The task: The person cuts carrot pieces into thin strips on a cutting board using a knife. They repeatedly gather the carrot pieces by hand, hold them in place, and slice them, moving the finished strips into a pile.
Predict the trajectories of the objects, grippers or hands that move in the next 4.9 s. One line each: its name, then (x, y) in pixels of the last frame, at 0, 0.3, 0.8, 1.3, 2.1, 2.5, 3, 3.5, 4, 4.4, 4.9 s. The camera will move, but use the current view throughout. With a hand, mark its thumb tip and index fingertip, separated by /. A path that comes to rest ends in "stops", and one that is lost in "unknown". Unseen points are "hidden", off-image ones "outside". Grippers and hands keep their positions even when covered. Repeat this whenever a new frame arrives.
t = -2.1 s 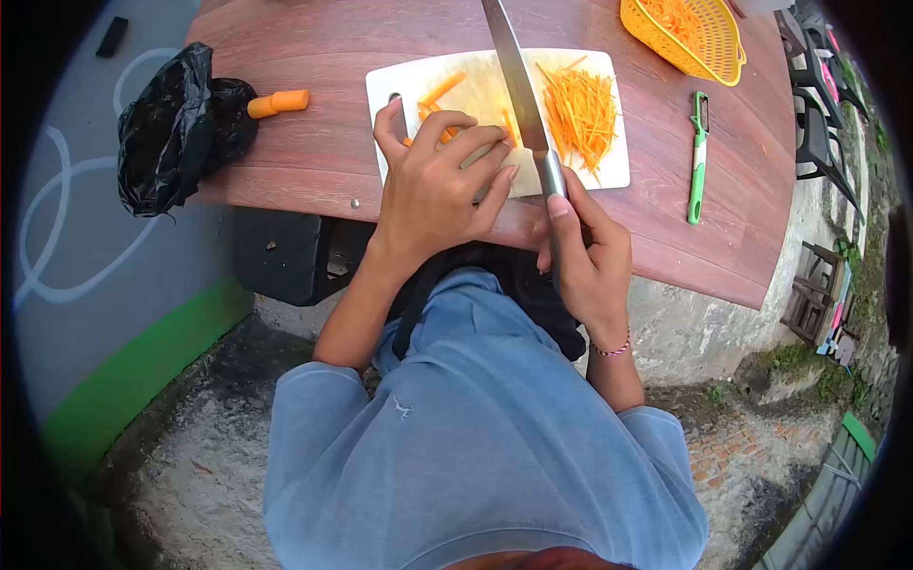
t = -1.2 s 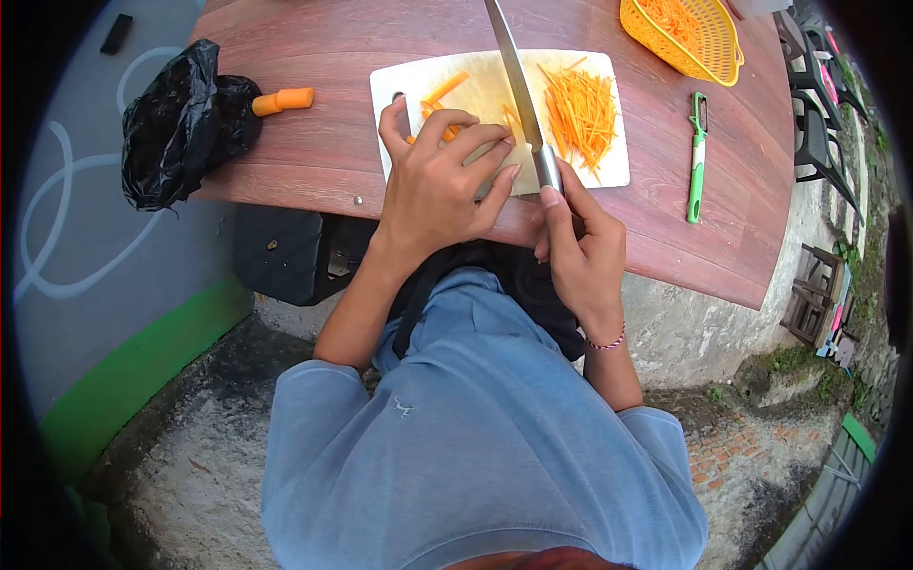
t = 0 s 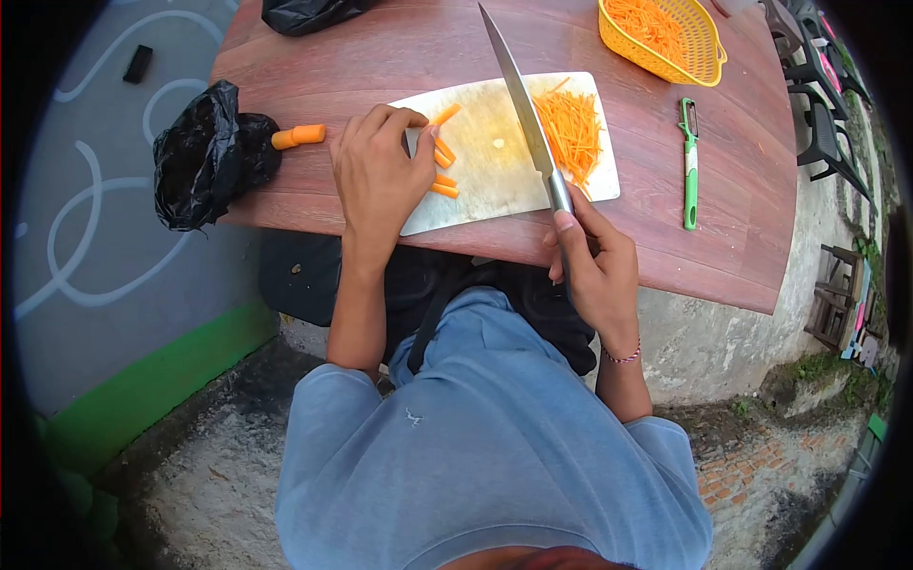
large steel kitchen knife: (538, 142) (537, 142) (532, 146) (528, 146) (530, 149) (514, 152) (510, 138) (501, 134) (515, 159) stops
flat carrot slice: (445, 115) (444, 119) (433, 121) (438, 115) (491, 152) (496, 148) (499, 149) stops
left hand: (432, 132)/(420, 125) (429, 130)/(415, 127) (434, 130)/(420, 125) (425, 128)/(426, 115) (467, 172)/(496, 150) (483, 180)/(491, 159) (482, 184)/(498, 162) (484, 180)/(488, 160) stops
right hand: (556, 216)/(557, 180) (557, 220)/(558, 184) (552, 222)/(553, 186) (548, 223)/(550, 187) (553, 222)/(552, 187) (541, 226)/(537, 189) (534, 211)/(532, 174) (528, 206)/(525, 171) (541, 235)/(540, 196) (538, 238)/(539, 199) (536, 240)/(538, 206)

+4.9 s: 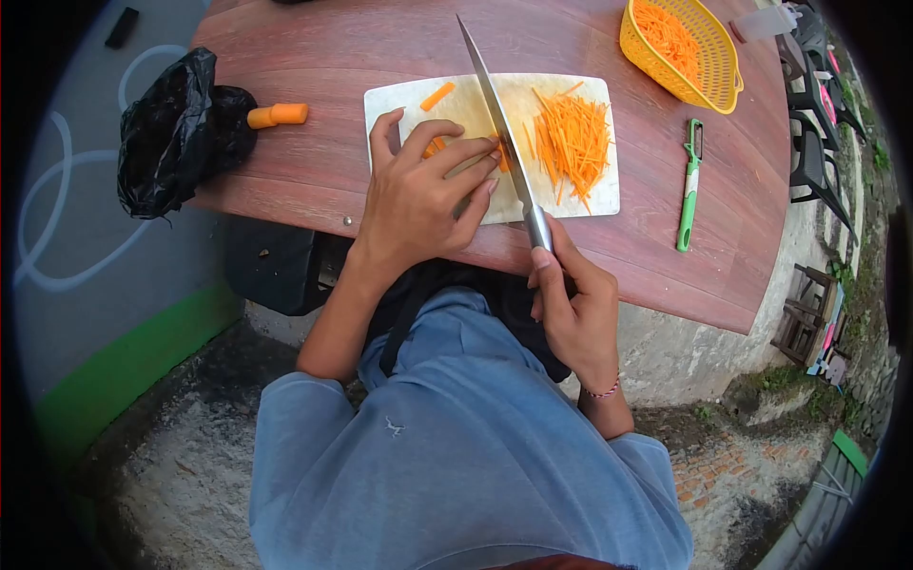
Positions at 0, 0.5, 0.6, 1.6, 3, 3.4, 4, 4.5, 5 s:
large steel kitchen knife: (516, 170) (520, 131) (530, 138) (509, 166) (519, 185) (500, 129) (511, 157) (515, 177) (500, 132)
right hand: (534, 255)/(537, 216) (537, 210)/(533, 176) (547, 219)/(544, 184) (521, 250)/(531, 212) (531, 276)/(538, 237) (516, 208)/(522, 177) (530, 240)/(532, 203) (532, 262)/(536, 223) (521, 213)/(524, 183)

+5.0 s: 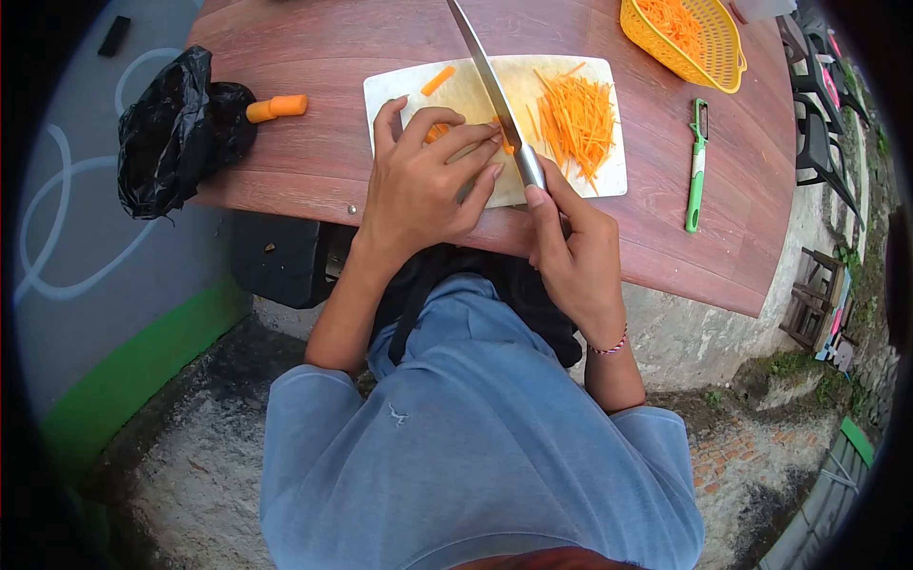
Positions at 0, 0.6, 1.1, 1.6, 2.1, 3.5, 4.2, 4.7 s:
large steel kitchen knife: (504, 114) (512, 133) (518, 159) (502, 114) (543, 119) (513, 134) (516, 150) (515, 152)
right hand: (528, 195)/(529, 165) (535, 215)/(533, 183) (536, 245)/(540, 205) (524, 193)/(528, 162) (558, 198)/(561, 166) (534, 217)/(532, 178) (533, 234)/(535, 193) (525, 238)/(532, 199)

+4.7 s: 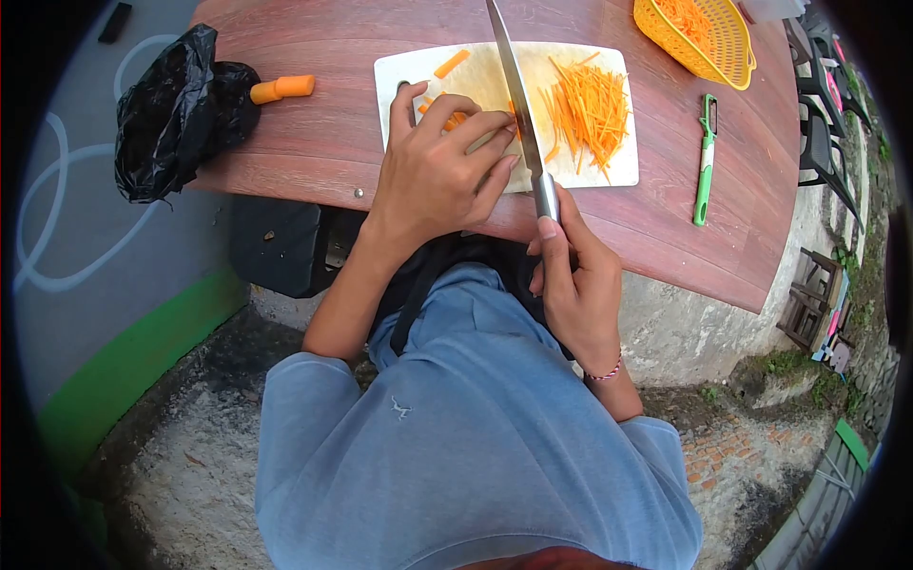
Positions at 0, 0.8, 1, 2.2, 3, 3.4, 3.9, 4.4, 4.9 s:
large steel kitchen knife: (529, 138) (564, 119) (534, 120) (583, 111) (584, 130) (597, 139) (552, 145) (548, 143) (555, 137)
flat carrot slice: (451, 63) (451, 63) (451, 63) (451, 63) (451, 63) (455, 65) (461, 67) (504, 123) (510, 119)
left hand: (505, 160)/(504, 135) (503, 158)/(505, 135) (502, 154)/(500, 136) (481, 144)/(480, 122) (599, 210)/(601, 126) (501, 65)/(486, 23) (450, 73)/(435, 63) (482, 113)/(500, 109) (492, 134)/(491, 115)
right hand: (539, 224)/(545, 186) (576, 193)/(576, 158) (555, 202)/(554, 167) (596, 183)/(590, 153) (599, 240)/(619, 194) (604, 236)/(621, 190) (571, 236)/(575, 195) (572, 228)/(570, 191) (579, 221)/(574, 183)

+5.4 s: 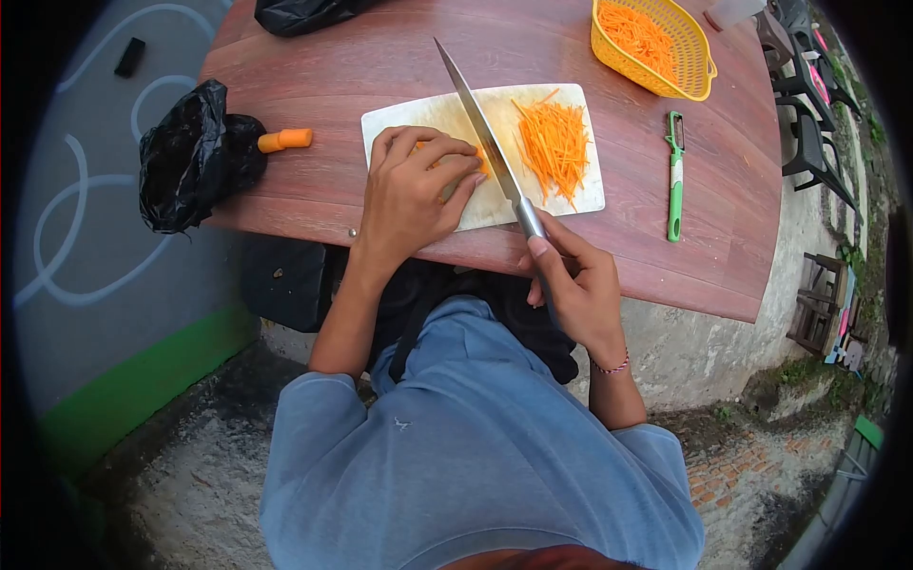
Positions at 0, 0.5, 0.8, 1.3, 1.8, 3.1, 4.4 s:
large steel kitchen knife: (505, 170) (500, 182) (492, 179) (511, 161) (497, 171) (510, 164) (481, 136)
right hand: (527, 243)/(525, 209) (515, 261)/(518, 225) (506, 257)/(513, 221) (528, 236)/(529, 204) (516, 243)/(516, 209) (528, 234)/(528, 204) (503, 199)/(504, 180)

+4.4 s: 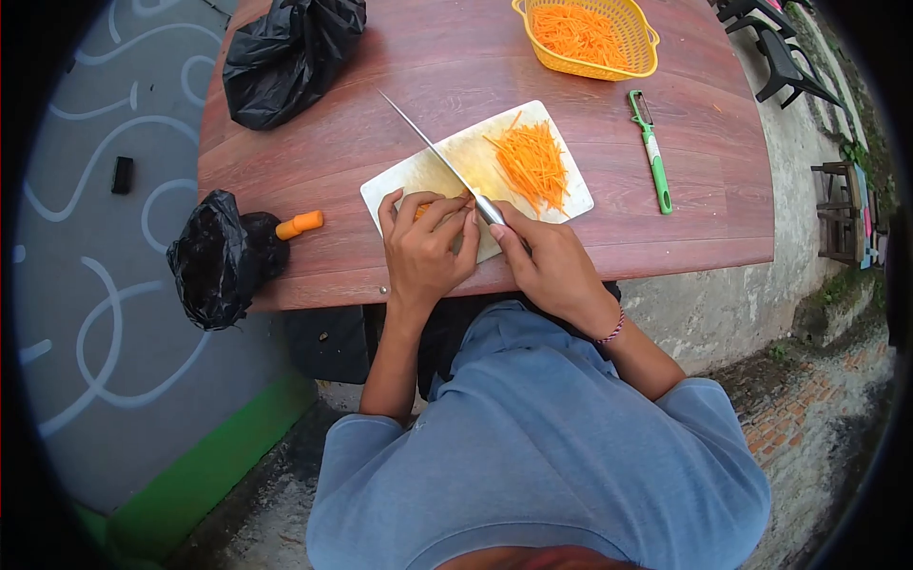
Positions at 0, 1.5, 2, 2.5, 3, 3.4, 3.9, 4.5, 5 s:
large steel kitchen knife: (464, 181) (458, 184) (497, 204) (484, 211) (456, 181) (502, 199) (495, 199) (503, 187) (498, 186)
left hand: (470, 217)/(468, 210) (466, 217)/(463, 212) (466, 213)/(467, 206) (465, 214)/(464, 210) (465, 216)/(462, 214) (464, 214)/(466, 208) (431, 217)/(433, 193) (475, 232)/(477, 189) (541, 247)/(526, 181)
right hand: (498, 231)/(495, 212) (492, 236)/(492, 210) (532, 256)/(528, 222) (518, 268)/(517, 242) (490, 237)/(489, 210) (533, 257)/(532, 234) (533, 257)/(532, 224) (541, 254)/(543, 217) (547, 270)/(547, 227)

